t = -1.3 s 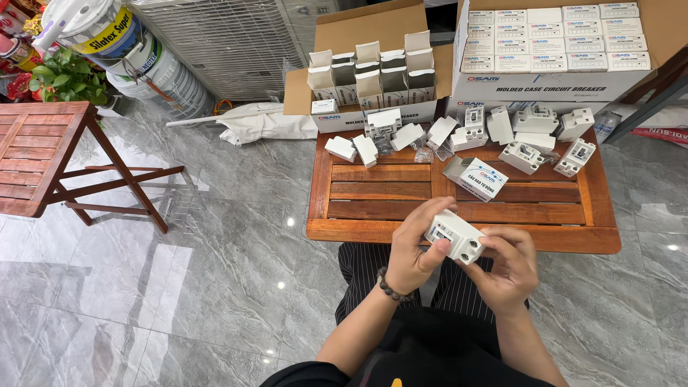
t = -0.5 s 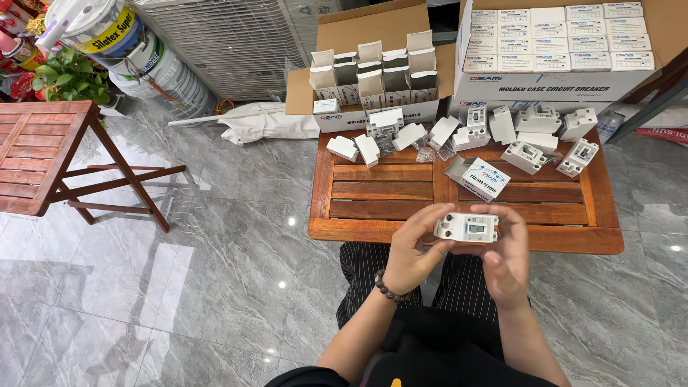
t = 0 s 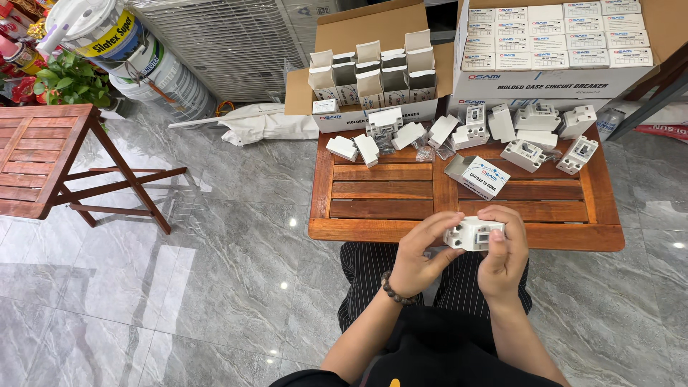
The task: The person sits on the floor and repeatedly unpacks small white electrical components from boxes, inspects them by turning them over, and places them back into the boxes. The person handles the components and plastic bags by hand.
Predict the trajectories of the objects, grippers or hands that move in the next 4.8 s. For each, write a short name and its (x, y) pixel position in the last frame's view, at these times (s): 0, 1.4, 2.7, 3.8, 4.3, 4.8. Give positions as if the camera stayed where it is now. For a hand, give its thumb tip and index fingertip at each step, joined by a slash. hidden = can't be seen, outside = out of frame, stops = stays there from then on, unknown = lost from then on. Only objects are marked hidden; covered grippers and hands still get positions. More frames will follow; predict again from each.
white circuit breaker: (474, 234) (455, 232) (461, 242) (453, 231) (465, 231) (453, 242)
left hand: (463, 248)/(459, 217) (446, 233)/(437, 192) (439, 235)/(465, 208) (455, 237)/(439, 199) (461, 262)/(448, 203) (440, 230)/(434, 221)
right hand: (499, 227)/(479, 217) (448, 265)/(474, 233) (484, 253)/(448, 255) (463, 253)/(447, 260) (497, 237)/(454, 264) (478, 251)/(438, 251)

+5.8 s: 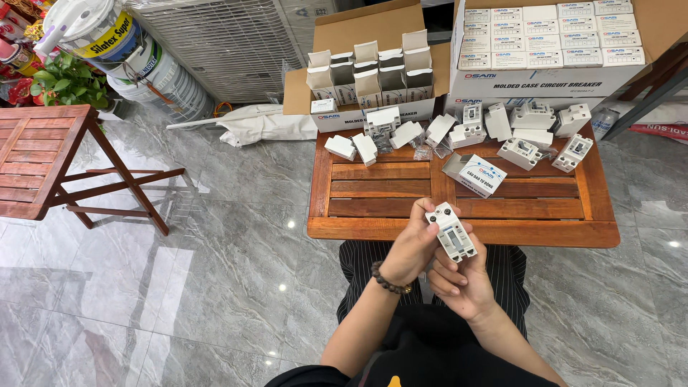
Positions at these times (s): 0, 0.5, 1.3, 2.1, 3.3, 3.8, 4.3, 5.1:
white circuit breaker: (451, 232) (415, 228) (419, 225) (464, 197) (457, 199) (448, 205) (443, 202) (453, 204)
small white printed product box: (477, 175) (471, 171) (447, 189) (466, 204) (459, 200) (454, 202) (447, 203) (443, 204)
left hand: (436, 224)/(431, 215) (389, 223)/(394, 198) (399, 228)/(410, 204) (473, 205)/(454, 189) (472, 208)/(460, 201) (457, 213)/(458, 201) (442, 215)/(427, 193) (426, 167)/(428, 151)
right hand: (471, 230)/(455, 267) (465, 183)/(470, 174) (441, 206)/(452, 174) (441, 219)/(470, 192) (441, 220)/(476, 190) (443, 220)/(490, 198) (442, 224)/(463, 199) (433, 223)/(475, 197)

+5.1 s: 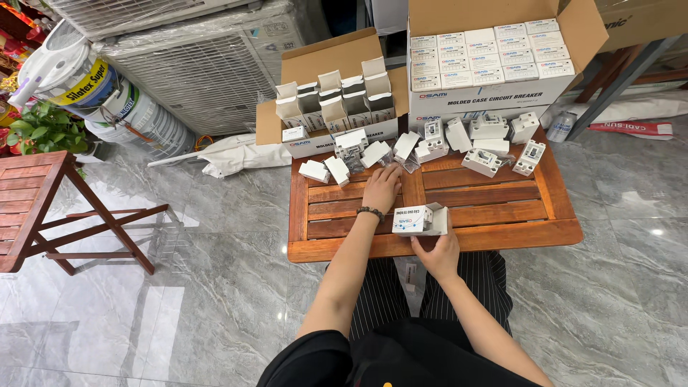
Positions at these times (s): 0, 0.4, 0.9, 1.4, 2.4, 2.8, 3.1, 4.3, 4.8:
white circuit breaker: (427, 218) (430, 214) (417, 200) (424, 203) stops
small white printed product box: (417, 219) (421, 217) (422, 202) (427, 206) stops
small clear bag of screws: (387, 175) (385, 177) (377, 196) (406, 225) (430, 238) (421, 229) (422, 227) (420, 230) (430, 237)
left hand: (400, 184)/(400, 168) (389, 184)/(390, 181) (372, 196)/(364, 190) (397, 224)/(386, 212) (434, 247)/(432, 243) (414, 230)/(419, 233) (423, 235)/(425, 231) (415, 227)/(414, 222) (422, 242)/(425, 237)
right hand: (410, 238)/(447, 210) (410, 228)/(451, 207) (428, 217)/(442, 184) (436, 227)/(465, 200) (435, 232)/(439, 208) (433, 235)/(442, 209) (433, 236)/(445, 211) (421, 239)/(428, 219) (443, 222)/(430, 232)

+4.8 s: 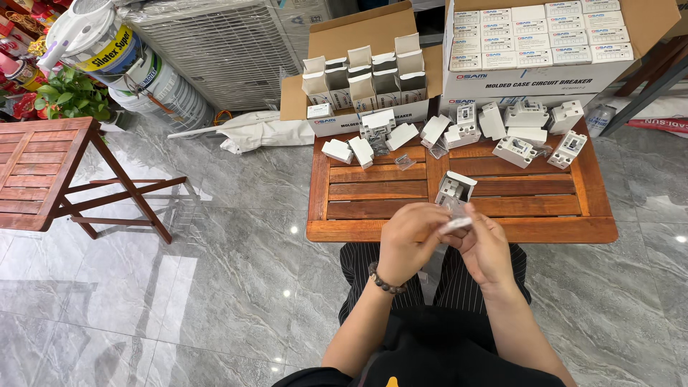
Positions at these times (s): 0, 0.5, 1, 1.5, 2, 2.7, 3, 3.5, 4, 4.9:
small clear bag of screws: (456, 220) (446, 216) (430, 200) (455, 190) (454, 189) hidden hidden hidden hidden hidden
left hand: (448, 225)/(452, 220) (439, 215)/(438, 215) (427, 201)/(416, 186) (453, 189)/(448, 186) (463, 196)/(461, 194) (431, 184)/(421, 167) (449, 186)/(443, 168) (448, 204)/(458, 186) (448, 196)/(458, 185) (443, 194)/(455, 188)
right hand: (468, 207)/(454, 216) (452, 220)/(448, 213) (469, 196)/(469, 190) (466, 194)/(469, 181) (470, 198)/(477, 180) (468, 193)/(469, 188) (470, 192)/(472, 182) (466, 196)/(463, 185) (471, 199)/(464, 184) (460, 198)/(463, 186)

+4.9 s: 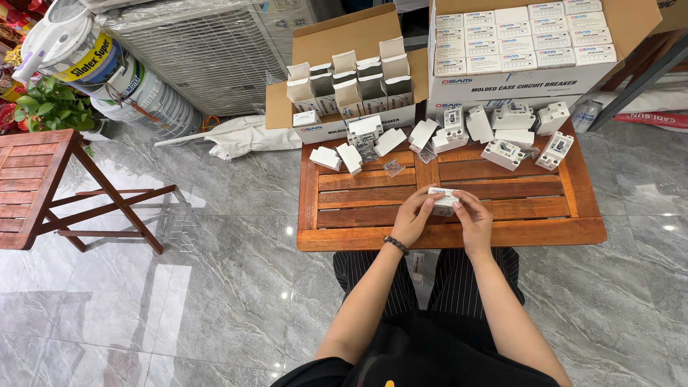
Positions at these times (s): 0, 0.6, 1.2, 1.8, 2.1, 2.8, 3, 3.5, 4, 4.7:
small white printed product box: (443, 202) (443, 203) (337, 124) (329, 108) stops
small white printed product box: (347, 99) (347, 99) (347, 99) (347, 99) (347, 99) (348, 86) (347, 85) (434, 145) (467, 178) (464, 179)
left hand: (432, 199)/(444, 193) (448, 217)/(451, 199) (328, 136)/(332, 106) (326, 118)/(333, 103) (331, 122)/(335, 101) (355, 111)/(357, 107) (357, 104)/(356, 96) (431, 140)/(436, 131) (442, 179)/(447, 169) (427, 147)/(409, 143)
right hand: (450, 202)/(452, 190) (463, 198)/(464, 180) (453, 187)/(446, 190) (449, 187)/(443, 193) (448, 187)/(442, 193) (445, 188)/(440, 194) (446, 188)/(440, 195) (452, 189)/(459, 180) (447, 191)/(447, 176) (442, 192)/(450, 177)

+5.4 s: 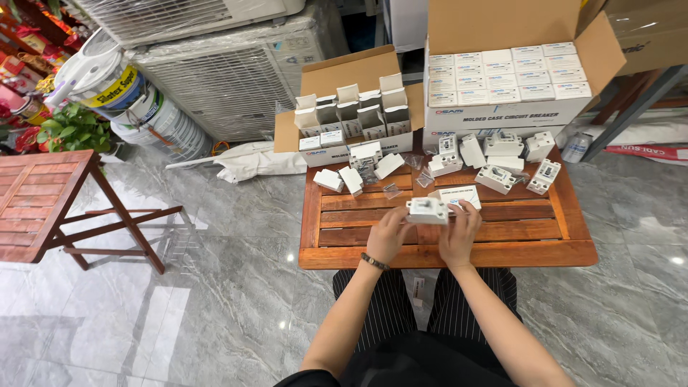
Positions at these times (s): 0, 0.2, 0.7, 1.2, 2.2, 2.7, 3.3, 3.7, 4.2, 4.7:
white circuit breaker: (427, 211) (434, 225) (446, 249) (440, 253) (441, 256) (446, 258) (439, 259) (443, 259) (454, 252) (456, 258)
left hand: (414, 221)/(409, 212) (414, 229)/(414, 222) (419, 238)/(433, 229) (453, 294)/(439, 226) (433, 246)/(440, 246) (457, 277)/(449, 240) (440, 252)/(447, 245) (437, 247)/(452, 247) (442, 264)/(449, 232) (436, 265)/(435, 229)
right hand: (447, 216)/(449, 206) (457, 221)/(448, 210) (471, 266)/(451, 233) (452, 272)/(455, 230) (451, 275)/(459, 241) (459, 280)/(467, 244) (448, 278)/(456, 246) (452, 277)/(461, 246) (474, 267)/(471, 235) (495, 257)/(467, 240)

